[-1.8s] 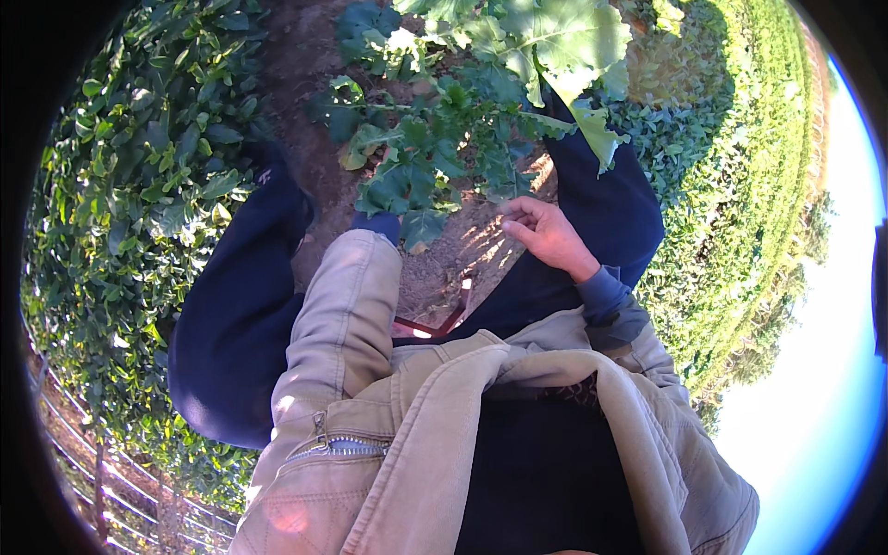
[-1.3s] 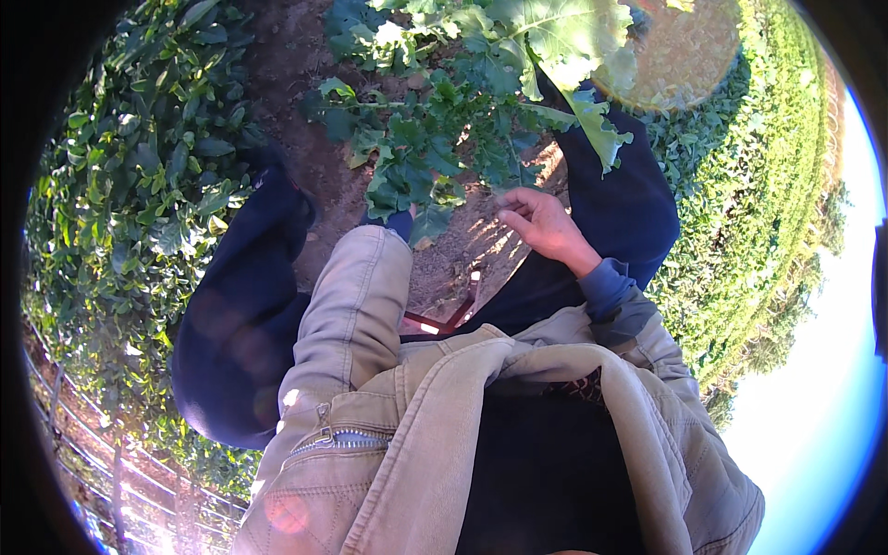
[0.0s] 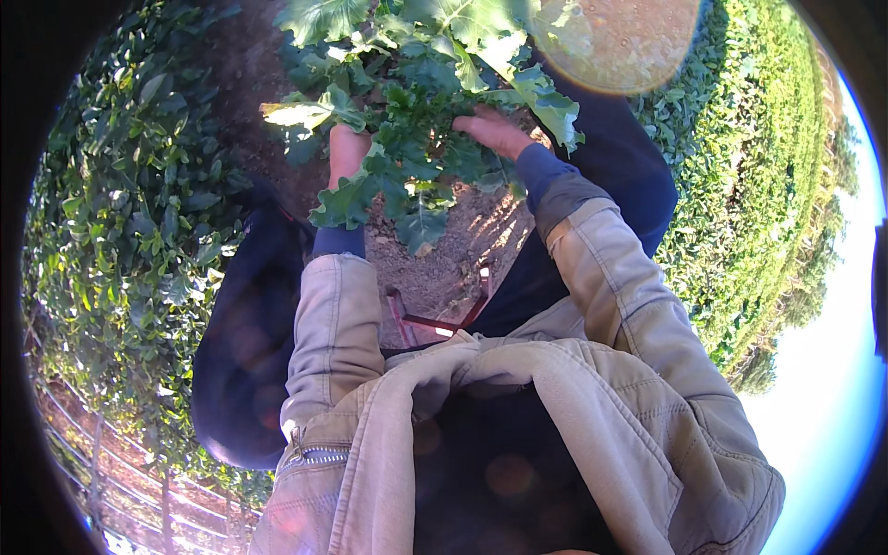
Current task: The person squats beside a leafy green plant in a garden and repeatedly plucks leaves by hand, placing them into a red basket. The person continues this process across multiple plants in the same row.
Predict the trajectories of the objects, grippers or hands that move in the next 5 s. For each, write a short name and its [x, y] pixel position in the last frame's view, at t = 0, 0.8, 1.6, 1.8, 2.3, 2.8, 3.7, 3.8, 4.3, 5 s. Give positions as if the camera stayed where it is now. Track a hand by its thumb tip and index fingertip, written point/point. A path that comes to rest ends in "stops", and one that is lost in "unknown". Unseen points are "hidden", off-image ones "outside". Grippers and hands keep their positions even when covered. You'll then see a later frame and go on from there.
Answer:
pale yellowing leaf: [311, 114] [312, 201] [410, 249] [557, 186] [489, 265] [514, 273] [450, 248] [452, 251] [166, 409] hidden
left hand: [360, 91]/[366, 89] [356, 203]/[357, 202] [431, 301]/[434, 278] [467, 294]/[475, 280] [368, 208]/[365, 196] [477, 288]/[465, 199] [444, 259]/[450, 239] [459, 273]/[459, 241] [218, 478]/[200, 463] [118, 188]/[143, 206]
right hand: [449, 122]/[473, 107] [450, 129]/[473, 107] [504, 272]/[448, 248] [571, 240]/[547, 194] [545, 302]/[541, 298] [554, 266]/[554, 254] [466, 279]/[462, 245] [471, 267]/[471, 241] [464, 261]/[452, 223] [356, 92]/[352, 85]

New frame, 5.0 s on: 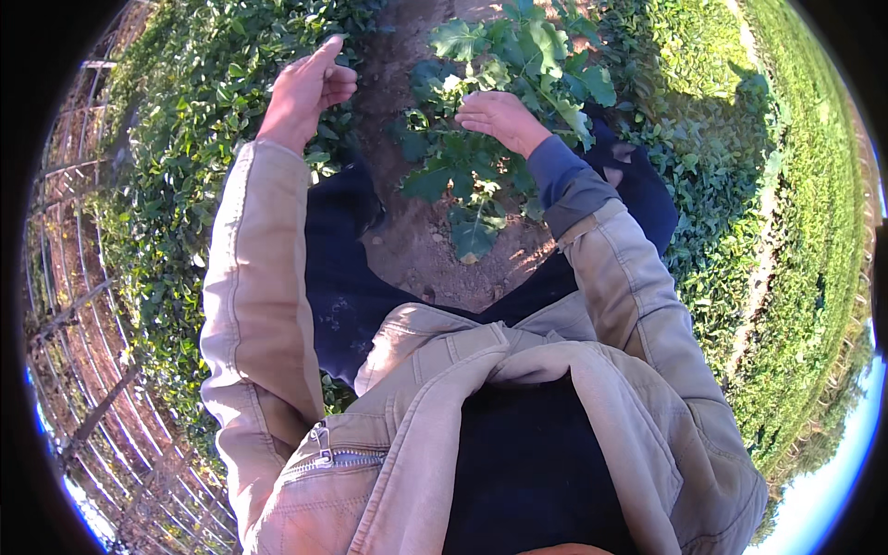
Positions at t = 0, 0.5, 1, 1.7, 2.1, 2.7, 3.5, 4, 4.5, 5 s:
leafy green radish plant: [499, 90] [511, 93] [498, 79] [501, 78] [484, 92] [488, 72] [509, 79] [512, 76] [497, 75] [501, 98]
left hand: [332, 54]/[336, 74] [400, 105]/[405, 117] [410, 95]/[423, 99] [408, 98]/[417, 96] [403, 95]/[412, 91] [407, 76]/[422, 73] [435, 87]/[446, 112] [440, 83]/[451, 88] [432, 65]/[429, 61] [477, 175]/[487, 155]
right hand: [466, 100]/[463, 102] [454, 80]/[464, 88] [462, 89]/[456, 92] [444, 96]/[445, 87] [457, 52]/[456, 49] [429, 102]/[430, 69] [544, 37]/[546, 27] [530, 50]/[532, 32] [523, 45]/[522, 29] [519, 51]/[515, 30]

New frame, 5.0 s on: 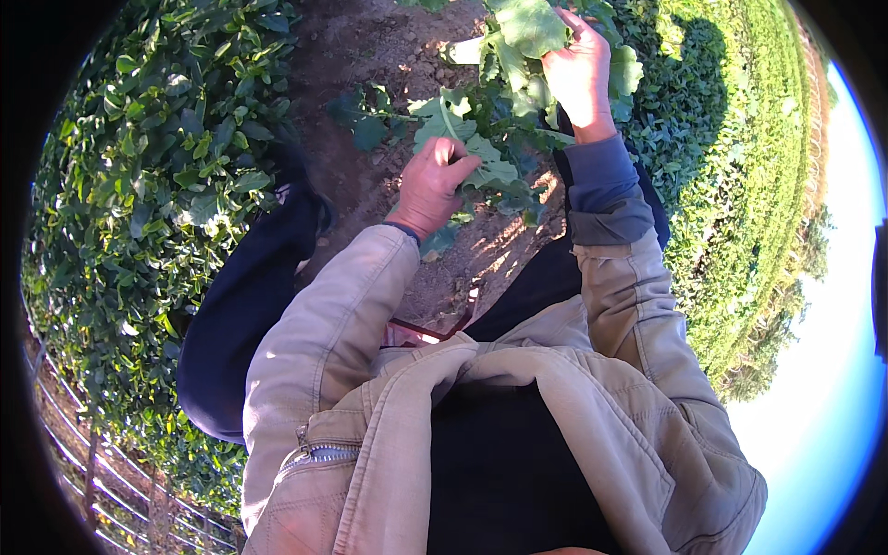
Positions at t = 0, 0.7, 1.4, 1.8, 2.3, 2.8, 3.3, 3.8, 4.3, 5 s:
leafy green radish plant: [506, 97] [499, 116] [520, 100] [534, 131] [552, 116] [529, 112] [572, 93] [527, 87] [500, 79] [480, 80]
left hand: [455, 183]/[473, 164] [432, 192]/[446, 171] [361, 80]/[357, 83] [508, 42]/[492, 3] [523, 64]/[551, 56] [418, 146]/[447, 141] [519, 37]/[545, 44] [492, 134]/[514, 125] [492, 129]/[506, 126] [475, 143]/[496, 132]
right hand: [536, 36]/[538, 8] [530, 29]/[529, 17] [490, 233]/[475, 219] [586, 240]/[586, 214] [593, 155]/[605, 141] [608, 136]/[612, 127] [542, 167]/[553, 155] [488, 191]/[493, 172] [522, 82]/[520, 81] [492, 79]/[493, 83]

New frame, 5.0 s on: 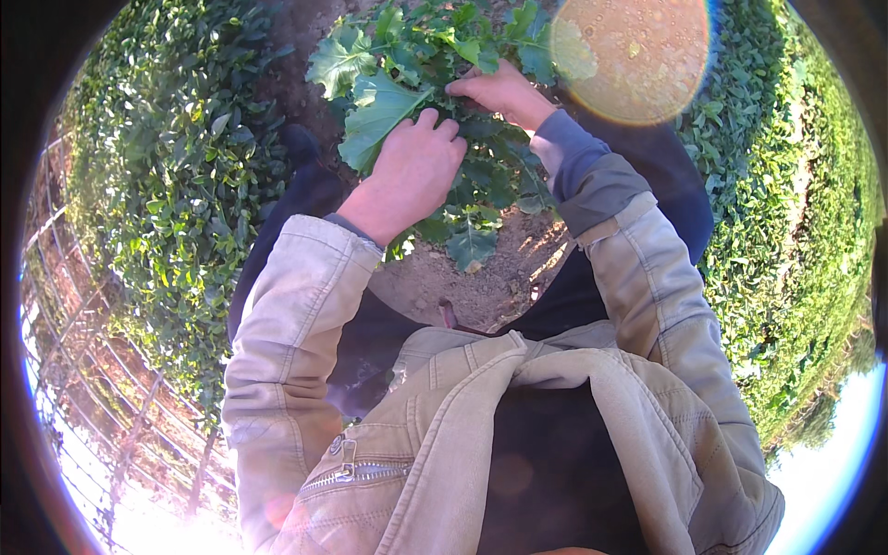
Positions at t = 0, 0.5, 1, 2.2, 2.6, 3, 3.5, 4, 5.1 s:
leafy green radish plant: [430, 97] [428, 98] [446, 97] [462, 120] [462, 105] [464, 97] [481, 108] [463, 100] [457, 81]
left hand: [431, 172]/[449, 151] [435, 174]/[452, 152] [428, 173]/[445, 152] [423, 131]/[454, 113] [426, 139]/[449, 115] [435, 144]/[450, 113] [480, 111]/[489, 85] [385, 18]/[389, 13] [452, 149]/[465, 93]
right hand: [447, 88]/[456, 89] [456, 84]/[459, 85] [502, 87]/[498, 92] [525, 231]/[522, 201] [520, 167]/[530, 169] [481, 160]/[482, 156] [553, 71]/[528, 85] [557, 81]/[552, 97] [563, 60]/[560, 61]

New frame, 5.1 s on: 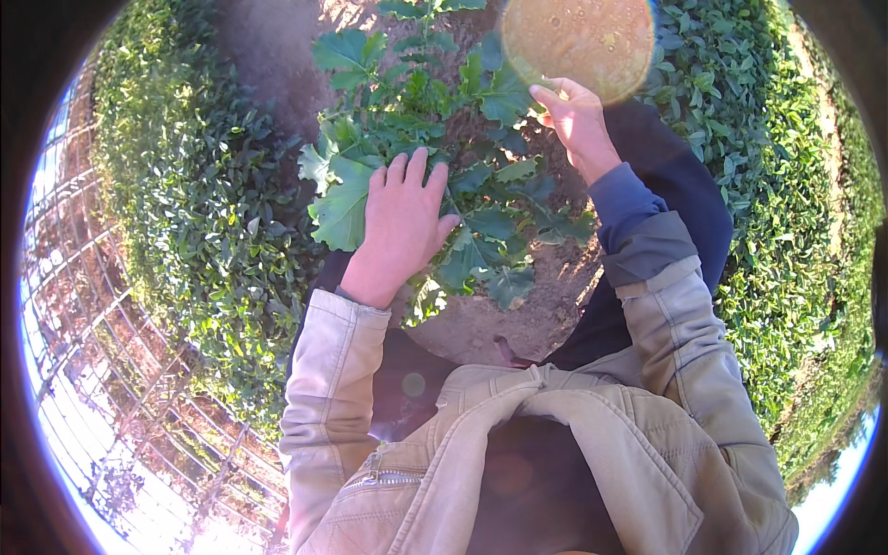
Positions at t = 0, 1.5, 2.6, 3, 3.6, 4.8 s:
leafy green radish plant: [437, 146] [436, 150] [438, 159] [447, 159] [443, 145] [444, 127]
left hand: [448, 215]/[442, 161] [406, 132]/[398, 117] [418, 185]/[424, 156] [408, 197]/[413, 170] [412, 196]/[418, 168] [431, 192]/[424, 149]
right hand: [531, 88]/[531, 89] [506, 65]/[521, 60] [544, 104]/[538, 92] [531, 121]/[517, 138] [538, 46]/[532, 49] [446, 191]/[431, 170]

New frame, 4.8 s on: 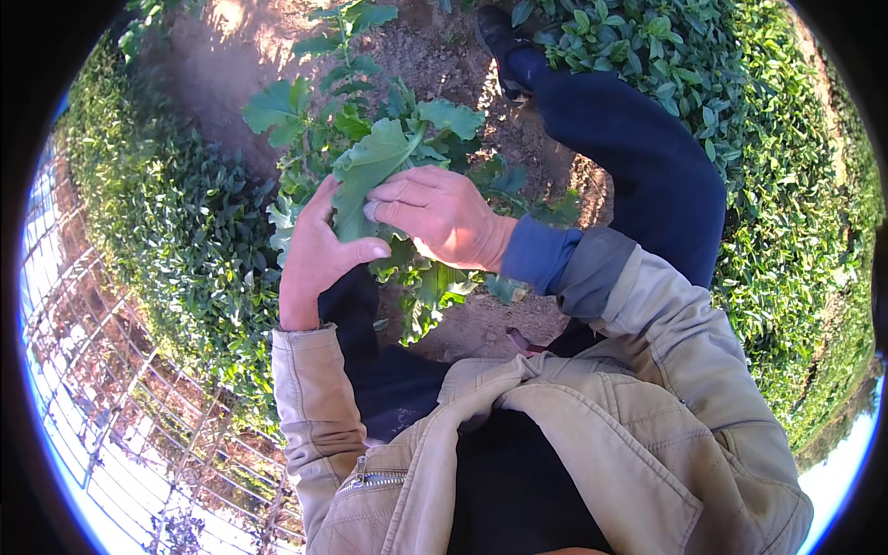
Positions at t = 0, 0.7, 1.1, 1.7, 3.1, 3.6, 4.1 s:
leafy green radish plant: [382, 160] [391, 181] [395, 177] [357, 160] [352, 182] [358, 179] [366, 204]
left hand: [384, 228]/[371, 185] [338, 184]/[345, 169] [354, 198]/[358, 187] [388, 229]/[376, 205] [392, 224]/[381, 200] [383, 234]/[345, 190] [384, 251]/[351, 210]
right hand: [400, 222]/[376, 209] [442, 84]/[430, 65] [397, 61]/[388, 46] outside/[414, 8] [428, 111]/[402, 113] [285, 70]/[282, 44] [353, 111]/[329, 118]

